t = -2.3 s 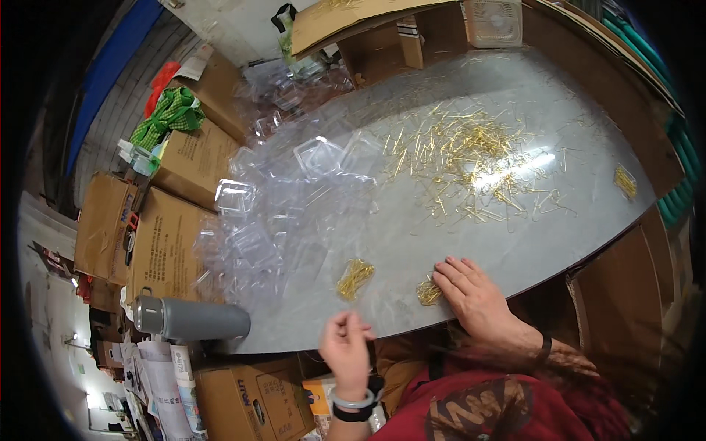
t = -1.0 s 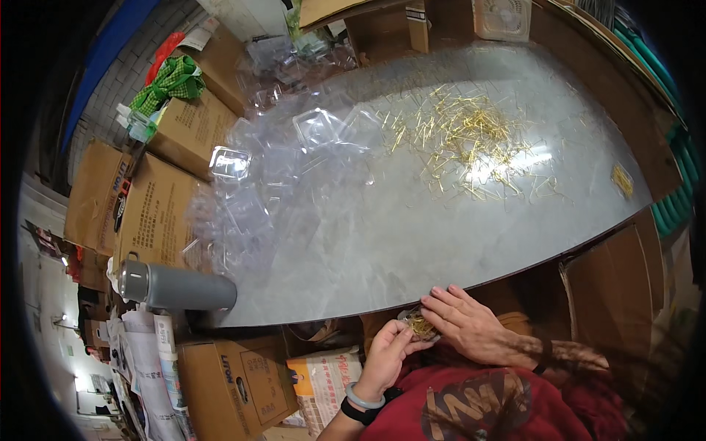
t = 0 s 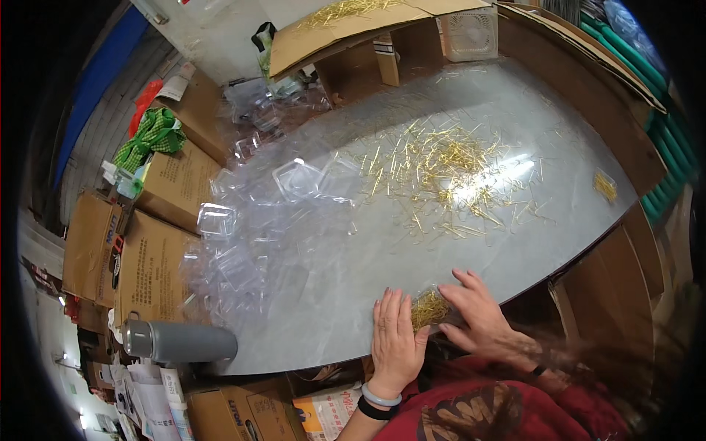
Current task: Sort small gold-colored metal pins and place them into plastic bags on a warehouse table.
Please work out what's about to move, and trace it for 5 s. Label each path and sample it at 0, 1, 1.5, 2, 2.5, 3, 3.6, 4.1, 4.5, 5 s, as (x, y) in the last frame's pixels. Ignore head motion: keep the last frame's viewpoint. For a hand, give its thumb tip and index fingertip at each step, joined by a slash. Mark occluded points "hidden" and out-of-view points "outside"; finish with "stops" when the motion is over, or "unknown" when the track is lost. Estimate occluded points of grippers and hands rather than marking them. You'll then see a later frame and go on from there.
clear plastic box of gold pins: (428, 309) (418, 310) (419, 306) (416, 311) (418, 311) (416, 310) (405, 316) (404, 318) (410, 304) (418, 301)
left hand: (427, 325)/(406, 295) (420, 325)/(409, 300) (426, 326)/(406, 301) (426, 326)/(407, 302) (422, 326)/(407, 301) (416, 325)/(406, 304) (414, 341)/(380, 300) (372, 366)/(360, 293) (411, 321)/(390, 289) (416, 320)/(406, 293)
right hand: (443, 329)/(439, 293) (431, 314)/(421, 293) (432, 300)/(428, 283) (431, 314)/(429, 294) (423, 302)/(423, 295) (418, 294)/(416, 270) (422, 341)/(407, 305) (406, 340)/(400, 303) (421, 329)/(410, 286) (427, 313)/(420, 283)

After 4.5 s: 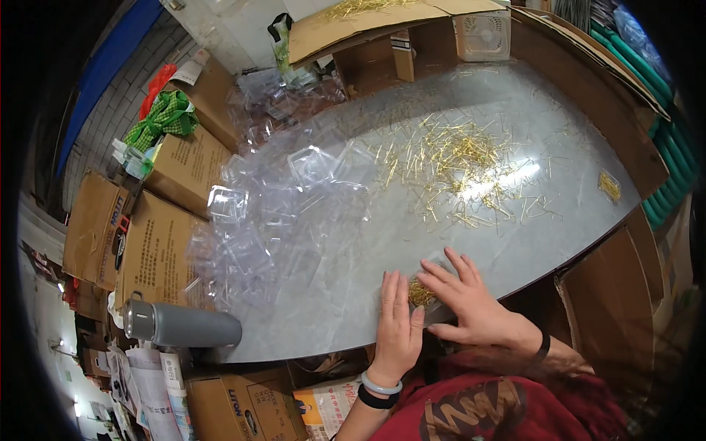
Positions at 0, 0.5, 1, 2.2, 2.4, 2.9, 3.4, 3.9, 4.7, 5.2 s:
clear plastic box of gold pins: (420, 293) (430, 289) (432, 292) (427, 287) (480, 279) (594, 198) (601, 191) (609, 183) stops
left hand: (422, 309)/(402, 277) (427, 308)/(418, 281) (423, 306)/(418, 278) (447, 327)/(408, 275) (439, 324)/(396, 276) (435, 318)/(398, 277) (440, 317)/(404, 274) (440, 320)/(406, 280) (443, 320)/(411, 283) (449, 314)/(415, 277)
right hand: (432, 318)/(423, 273) (438, 302)/(432, 271) (434, 306)/(432, 274) (439, 303)/(427, 270) (491, 298)/(488, 264) (591, 214)/(601, 196) (577, 181)/(599, 160) (559, 125)/(573, 129) (545, 141)/(558, 133) (536, 172)/(542, 160)

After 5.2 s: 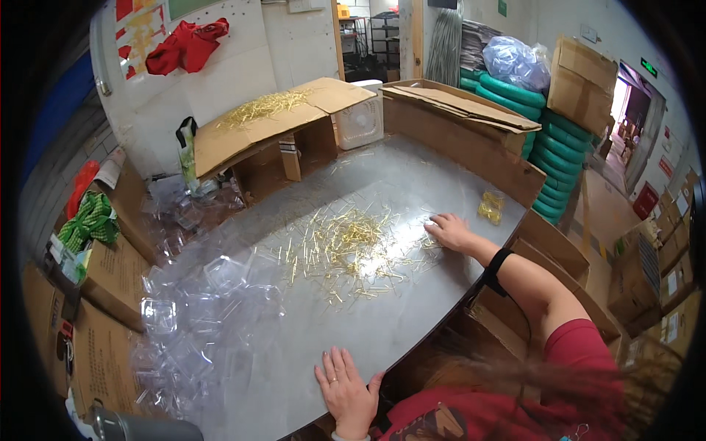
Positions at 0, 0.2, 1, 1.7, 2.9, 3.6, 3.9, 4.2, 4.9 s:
loose bunch of gold pins: hidden hidden (377, 288) (388, 284) (373, 328) stops
right hand: (422, 232)/(426, 220) (416, 253)/(419, 230) (378, 277)/(369, 261) (383, 333)/(375, 291) (412, 271)/(400, 272) (432, 272)/(424, 272) (441, 290)/(437, 292) (432, 373)/(429, 373) (379, 347)/(370, 305)

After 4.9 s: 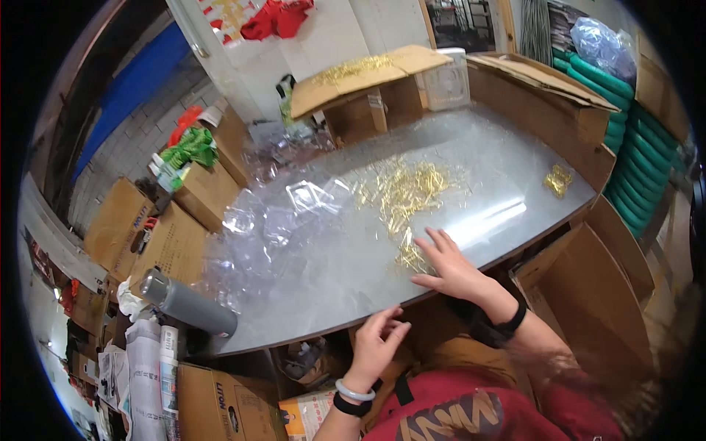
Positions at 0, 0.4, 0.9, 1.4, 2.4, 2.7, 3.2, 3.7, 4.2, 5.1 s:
loose bunch of gold pins: (413, 257) (408, 257) (404, 256) (411, 257) (412, 268) (395, 267) (401, 276) (407, 275) (402, 271) (397, 270)
left hand: (405, 326)/(398, 306) (422, 339)/(421, 331) (409, 341)/(406, 334) (396, 313)/(390, 298) (396, 300)/(375, 276) (414, 296)/(390, 264) (417, 300)/(405, 272) (419, 301)/(407, 270) (412, 303)/(395, 269) (409, 302)/(384, 268)
right hand: (414, 279)/(417, 239) (409, 254)/(410, 234) (394, 277)/(392, 247) (406, 292)/(394, 272) (436, 279)/(432, 258) (419, 288)/(405, 274) (417, 260)/(414, 251) (422, 244)/(421, 220) (426, 281)/(409, 270) (418, 288)/(414, 264)

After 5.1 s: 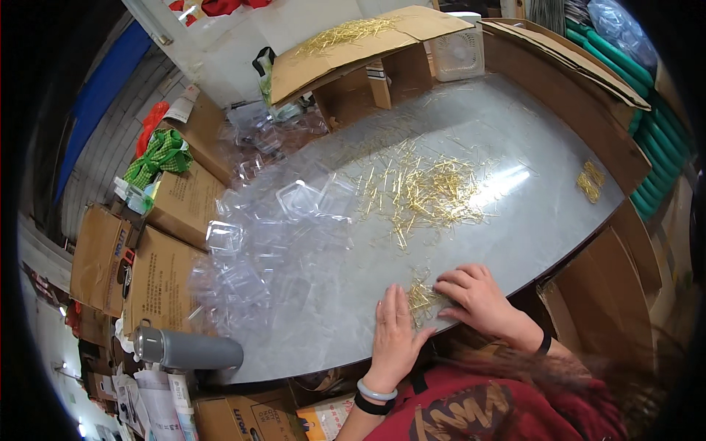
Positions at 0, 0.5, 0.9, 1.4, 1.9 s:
loose bunch of gold pins: (419, 297) (411, 297) (410, 294) (409, 307) (422, 310)
left hand: (432, 326)/(403, 289) (401, 322)/(390, 305) (408, 328)/(392, 305) (421, 325)/(398, 287) (420, 323)/(414, 294)
right hand: (442, 312)/(438, 285) (426, 318)/(428, 293) (428, 316)/(421, 292) (434, 311)/(415, 300) (434, 322)/(415, 284)

